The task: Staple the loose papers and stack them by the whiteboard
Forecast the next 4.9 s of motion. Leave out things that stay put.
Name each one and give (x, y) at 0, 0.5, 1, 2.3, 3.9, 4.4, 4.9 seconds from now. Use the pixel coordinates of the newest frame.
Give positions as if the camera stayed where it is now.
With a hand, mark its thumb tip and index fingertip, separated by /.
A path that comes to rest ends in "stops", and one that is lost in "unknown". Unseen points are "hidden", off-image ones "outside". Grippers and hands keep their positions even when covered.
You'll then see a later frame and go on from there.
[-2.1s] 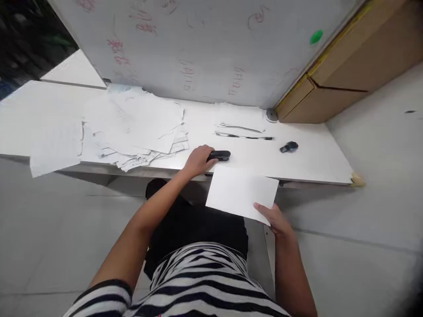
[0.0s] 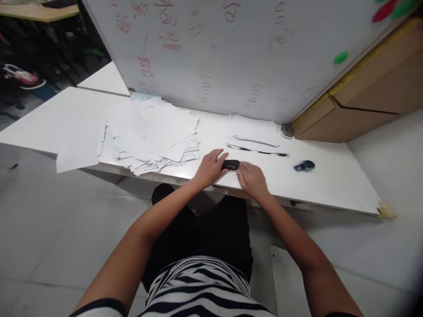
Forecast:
set of white paper sheets: hidden hidden hidden (167, 122) (174, 124) (172, 125) (175, 119)
left hand: (227, 170)/(229, 156) (256, 170)/(254, 169) (256, 176)/(253, 174) (174, 139)/(150, 122) (175, 137)/(149, 113) (175, 139)/(148, 114) (180, 131)/(156, 110)
right hand: (240, 173)/(237, 166) (242, 176)/(241, 175) stops

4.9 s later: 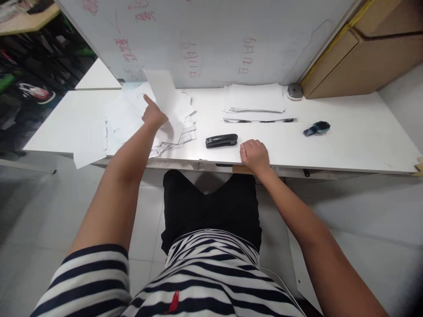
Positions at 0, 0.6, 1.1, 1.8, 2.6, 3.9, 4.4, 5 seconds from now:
set of white paper sheets: (164, 102) (184, 106) (197, 150) (211, 145) (212, 150) (224, 152) (221, 138) (204, 129)
left hand: (171, 114)/(143, 96) (177, 142)/(148, 114) (181, 163)/(179, 155) (136, 116)/(128, 114) (188, 159)/(192, 166) (207, 153)/(211, 143) (204, 142)/(206, 136) (196, 139)/(200, 135)
right hand: (243, 147)/(242, 150) (232, 145)/(237, 127) (220, 149)/(222, 155) (232, 153)/(238, 164) (231, 162)/(230, 165) (227, 148)/(222, 145) (222, 148)/(222, 145) (231, 162)/(229, 153)

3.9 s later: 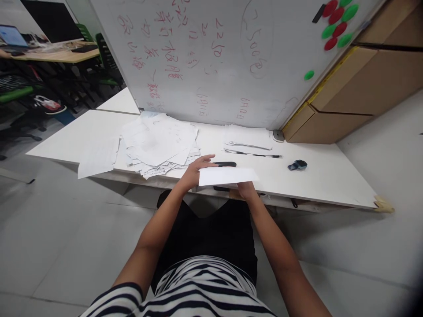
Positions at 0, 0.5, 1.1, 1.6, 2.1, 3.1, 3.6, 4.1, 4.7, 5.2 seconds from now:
black stapler: (225, 165) hidden hidden (228, 165) (228, 168) (227, 170) (228, 174) (217, 167) (227, 171) (225, 166)
set of white paper sheets: (228, 175) (225, 163) (213, 154) (275, 188) (261, 199) (250, 196) (246, 200) (243, 199) (247, 198) (267, 199)
left hand: (215, 175)/(219, 167) (212, 165)/(214, 161) (208, 162)/(209, 160) (227, 170)/(227, 155) (226, 172)/(226, 167) (227, 161)/(226, 167) (245, 157)/(239, 164) (242, 165)/(238, 160) (231, 157)/(230, 158) (226, 170)/(224, 161)
right hand: (231, 173)/(225, 169) (225, 172)/(224, 170) (234, 184)/(231, 178) (275, 209)/(275, 209) (276, 215)/(275, 213) (267, 209)/(266, 210) (264, 216)/(263, 218) (262, 219)/(261, 222) (264, 213)/(263, 212) (289, 215)/(287, 215)

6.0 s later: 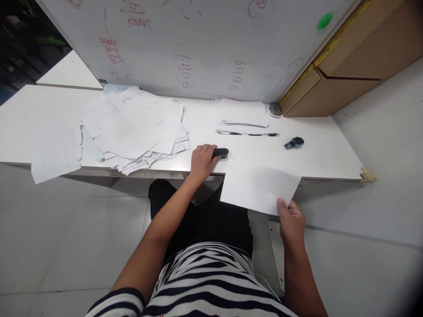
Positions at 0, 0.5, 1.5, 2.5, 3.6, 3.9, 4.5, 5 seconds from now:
black stapler: (219, 152) (213, 144) (207, 141) (206, 145) (218, 145) stops
set of white paper sheets: (259, 187) (258, 185) (243, 111) stops
left hand: (218, 156)/(216, 147) (215, 151)/(213, 142) (216, 148)/(212, 140) (211, 142)/(207, 133) (159, 134)/(160, 136) (165, 138)/(161, 137) (165, 136)/(164, 138) (157, 132)/(157, 132)
right hand: (279, 199)/(277, 195) (278, 195)/(274, 192) (259, 111)/(259, 112) (234, 147)/(239, 133) (236, 145)/(243, 133) stops

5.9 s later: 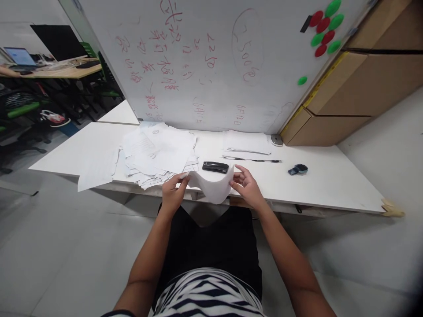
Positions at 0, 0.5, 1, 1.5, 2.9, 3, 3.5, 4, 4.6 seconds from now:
set of white paper sheets: (211, 186) (219, 174) (215, 177) (216, 180) (220, 177) (224, 177) (264, 193) (251, 187) (247, 187)
left hand: (188, 178)/(188, 174) (188, 170)/(188, 168) (197, 176)/(196, 171) (200, 182)/(202, 173) (205, 177)/(205, 176) (209, 179)/(207, 176) (219, 172)/(220, 158) (219, 172)/(220, 166) (220, 173)/(220, 166)
right hand: (231, 182)/(234, 165) (246, 177)/(244, 175) (228, 183)/(228, 179) (227, 183)/(225, 181) (230, 185)/(229, 184) (234, 187)/(233, 187) (272, 206)/(273, 209) (263, 200)/(263, 202) (261, 200)/(262, 203)

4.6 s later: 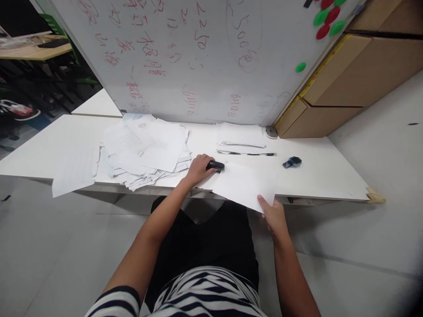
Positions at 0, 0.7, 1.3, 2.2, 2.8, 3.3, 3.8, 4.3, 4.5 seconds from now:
set of white paper sheets: (244, 184) (246, 191) (241, 193) (238, 193) (237, 193) (241, 192) (252, 191) (244, 186) (239, 186)
left hand: (215, 169)/(215, 162) (216, 170)/(213, 163) (214, 168)/(209, 148) (213, 165)/(216, 160) stops
right hand: (258, 196)/(258, 199) (260, 200)/(262, 203) (255, 201)/(258, 205) (254, 199)/(257, 203) (253, 199)/(255, 203) (257, 199)/(260, 203) (267, 199)/(270, 202) (258, 193)/(262, 197) (254, 192)/(256, 195)

